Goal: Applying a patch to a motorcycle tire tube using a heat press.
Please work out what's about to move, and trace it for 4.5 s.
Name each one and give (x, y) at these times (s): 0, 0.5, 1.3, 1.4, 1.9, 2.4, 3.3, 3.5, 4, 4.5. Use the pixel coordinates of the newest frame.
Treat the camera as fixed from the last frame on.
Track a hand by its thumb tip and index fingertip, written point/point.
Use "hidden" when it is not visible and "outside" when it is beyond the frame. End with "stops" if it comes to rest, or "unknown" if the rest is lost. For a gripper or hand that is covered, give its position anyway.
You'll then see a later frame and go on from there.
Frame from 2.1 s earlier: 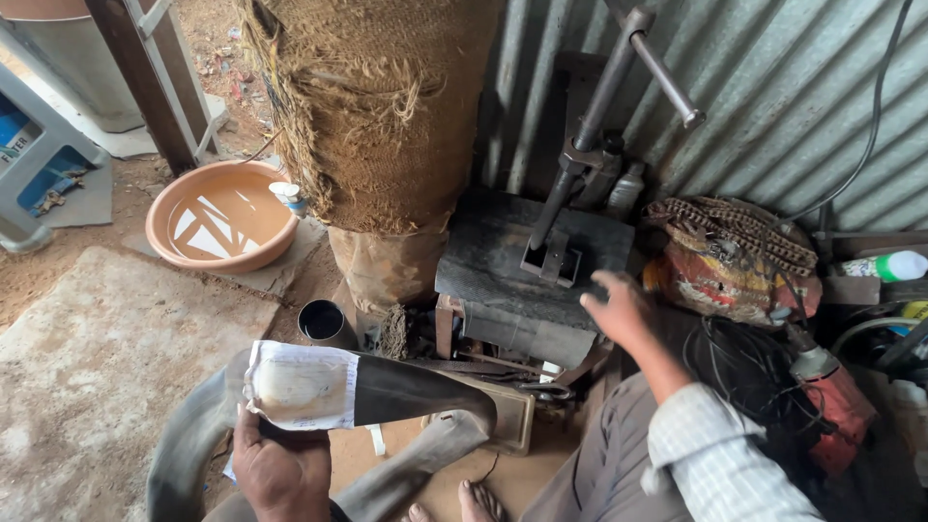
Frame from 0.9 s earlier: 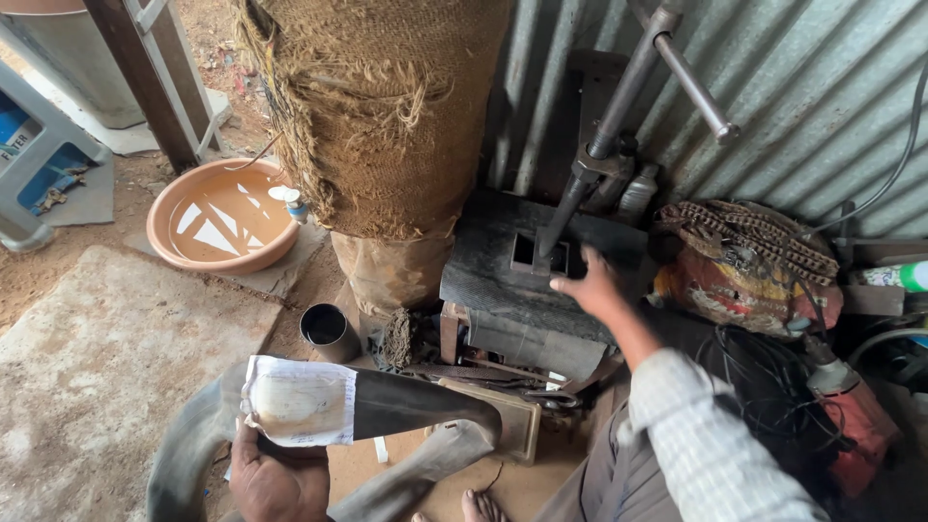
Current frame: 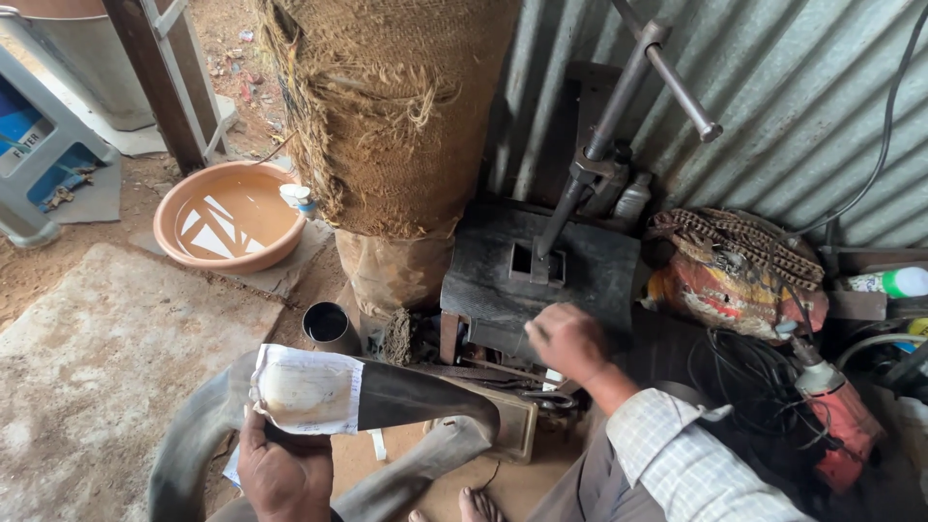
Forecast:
black rubber inner tube: (402, 396) (402, 393) (413, 394) (419, 395) (424, 402) stops
scorched white paper sheet: (307, 389) (309, 386) (324, 386) (330, 384) (345, 390) (341, 393) stops
press screw with T-handle: (651, 41) (651, 41) (651, 41) (651, 41) (636, 55) (643, 57) (634, 56) (638, 64) (630, 67) (625, 69)
left hand: (250, 406)/(271, 377) (254, 404)/(274, 373) (266, 401)/(293, 372) (273, 401)/(299, 373) (284, 409)/(311, 382) (280, 407)/(310, 380) (285, 405)/(310, 384) (280, 403)/(306, 383) (275, 407)/(302, 384) (274, 411)/(299, 390)
right hand: (529, 326)/(539, 328) (544, 293)/(564, 248) (673, 147)/(675, 116) (737, 60)/(705, 33) (578, 4)/(614, 25) (601, 10)/(647, 38) (609, 1)/(659, 9) (628, 8)/(663, 54) (610, 25)/(654, 3) outside

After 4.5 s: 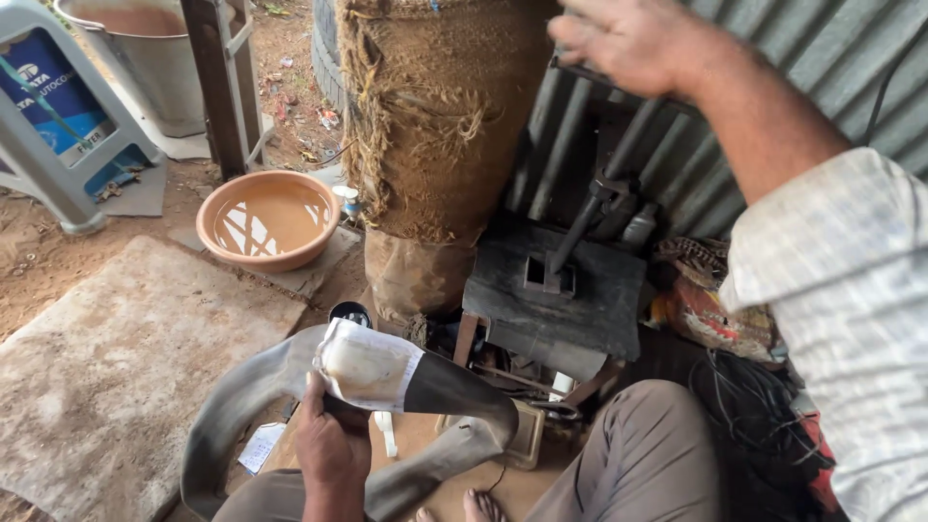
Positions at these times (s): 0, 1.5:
right hand: (554, 24)/(562, 33) (674, 53)/(670, 59)

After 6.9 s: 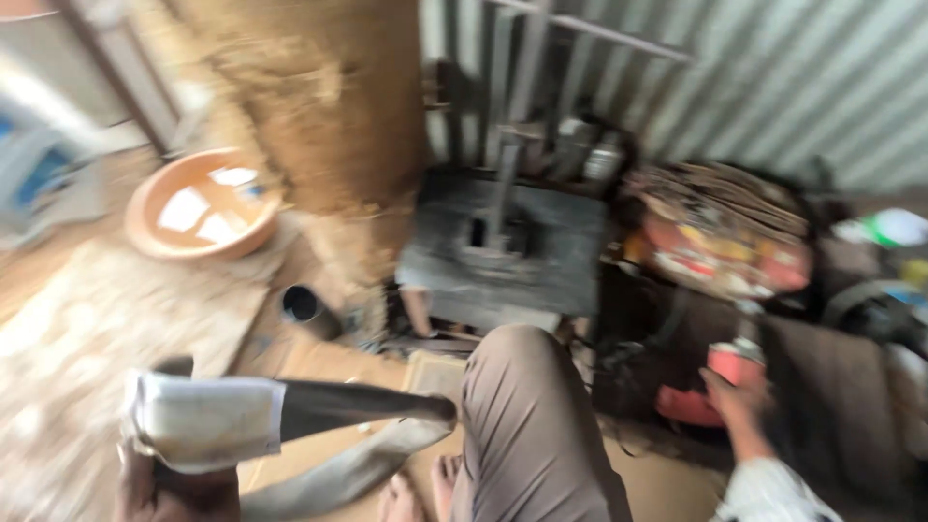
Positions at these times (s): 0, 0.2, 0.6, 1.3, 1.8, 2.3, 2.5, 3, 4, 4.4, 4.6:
black rubber inner tube: hidden (233, 456) outside (104, 453) (90, 409) outside outside outside outside outside outside
scorched white paper sheet: hidden (45, 496) outside outside (17, 398) outside outside (17, 421) (59, 396) (87, 402) (86, 407)
right hand: (701, 371)/(761, 367) (703, 355)/(751, 344) (432, 278)/(432, 258) (85, 393)/(79, 401) (55, 383)/(49, 364) outside outside (36, 401)/(40, 402) (62, 360)/(98, 370) (77, 353)/(92, 363) (78, 348)/(85, 359)

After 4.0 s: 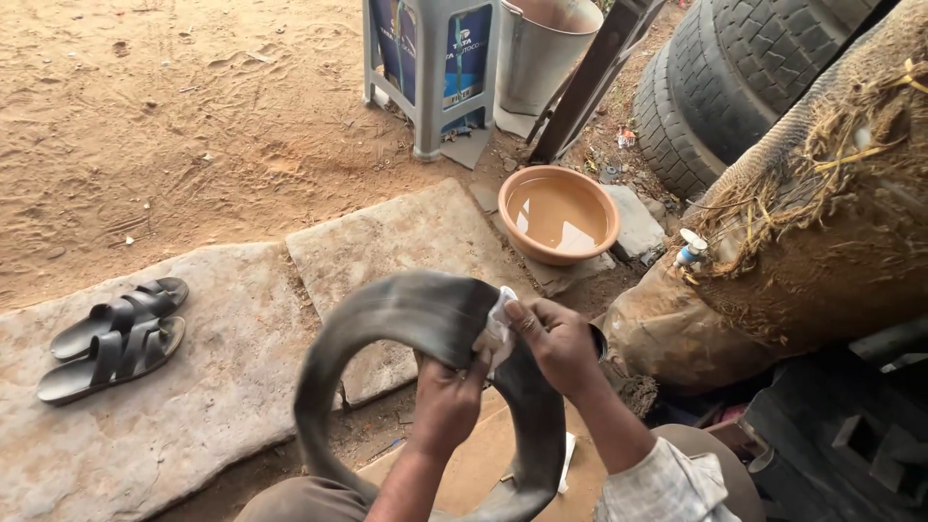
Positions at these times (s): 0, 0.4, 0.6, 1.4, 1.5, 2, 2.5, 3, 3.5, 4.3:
black rubber inner tube: (442, 316) (448, 335) (450, 338) (422, 316) (424, 318) (424, 307) (414, 307) (503, 380) (452, 307) (433, 301)
scorched white paper sheet: (497, 331) (514, 351) (515, 356) (470, 355) (470, 355) (468, 352) (453, 354) (441, 341) (429, 345) (431, 351)
left hand: (490, 354)/(486, 332) (505, 374)/(498, 339) (502, 382)/(499, 348) (447, 340)/(454, 329) (457, 345)/(460, 334) (409, 329)/(450, 326) (377, 322)/(428, 306) (375, 323)/(429, 306) (367, 327)/(416, 309) (369, 327)/(425, 312)
right hand: (516, 307)/(515, 325) (515, 304)/(512, 316) (518, 302)/(513, 311) (489, 325)/(476, 333) (490, 318)/(476, 333) (481, 331)/(464, 331) (474, 350)/(459, 352) (490, 323)/(493, 308) (466, 347)/(472, 338) (467, 353)/(462, 343)

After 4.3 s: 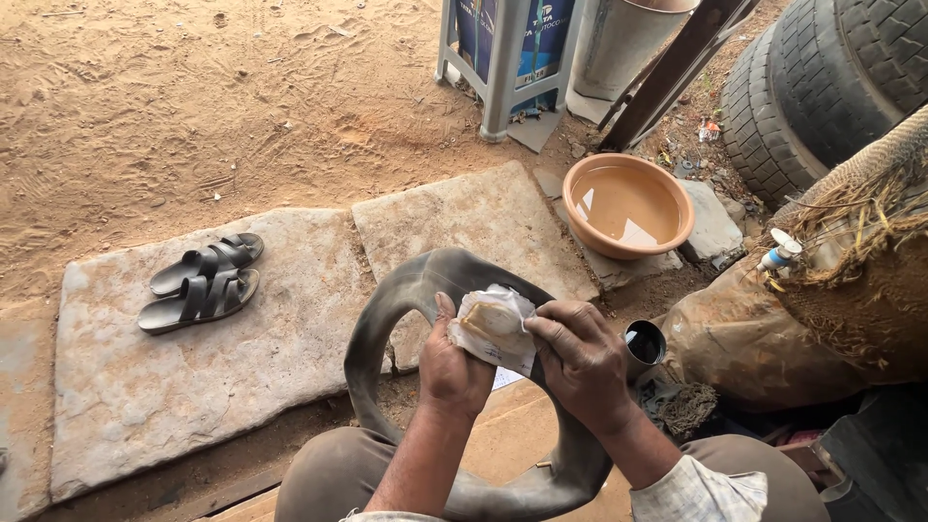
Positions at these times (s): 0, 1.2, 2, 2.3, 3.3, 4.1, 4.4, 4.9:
black rubber inner tube: (500, 280) (492, 285) (494, 287) (497, 287) (504, 324) (499, 322) (504, 326) (528, 344)
scorched white paper sheet: (494, 328) (485, 317) (502, 328) (498, 324) (573, 266) (402, 185) stops
left hand: (435, 297)/(490, 290) (435, 298)/(482, 286) (440, 300)/(485, 292) (441, 300)/(486, 297) (440, 300)/(471, 282) (440, 302)/(470, 284) (446, 302)/(477, 287) (481, 311)/(511, 303)
right hand: (532, 335)/(530, 323) (529, 337)/(532, 327) (539, 336)/(541, 311) (543, 330)/(543, 318) (590, 294)/(587, 293) (525, 331)/(532, 326) (557, 308)/(555, 288) (551, 311)/(538, 318)

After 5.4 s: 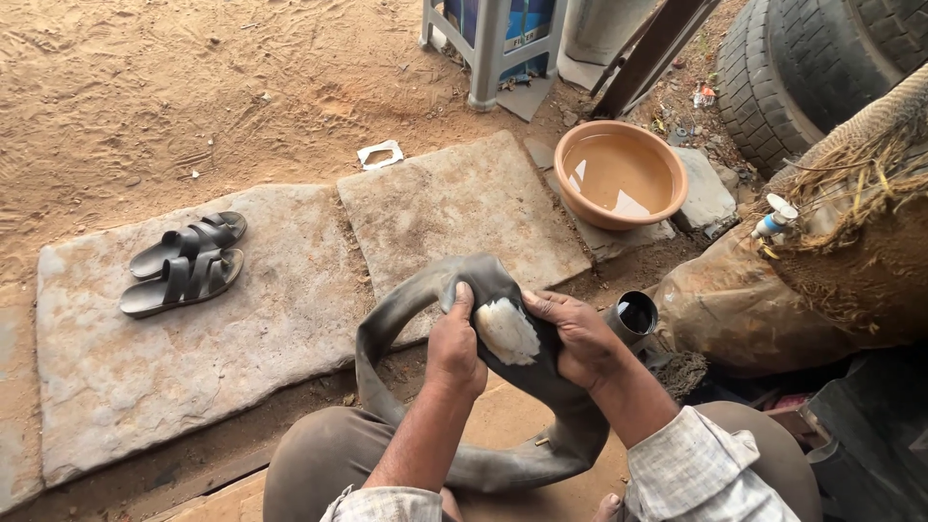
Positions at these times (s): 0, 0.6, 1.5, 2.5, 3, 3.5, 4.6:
black rubber inner tube: (508, 331) (504, 312) (525, 303) (531, 323) (542, 327) (535, 323) (471, 345)
left hand: (458, 286)/(485, 280) (455, 277)/(472, 266) (490, 286)/(482, 272) (505, 317)/(498, 290) (512, 328)/(509, 291) (505, 328)/(496, 283) (463, 287)/(472, 304)
right hand: (531, 292)/(509, 299) (531, 297)/(518, 297) (554, 283)/(538, 278) (554, 273)/(529, 287) (553, 285)/(539, 277) (557, 268)/(527, 284) (485, 376)/(468, 335)

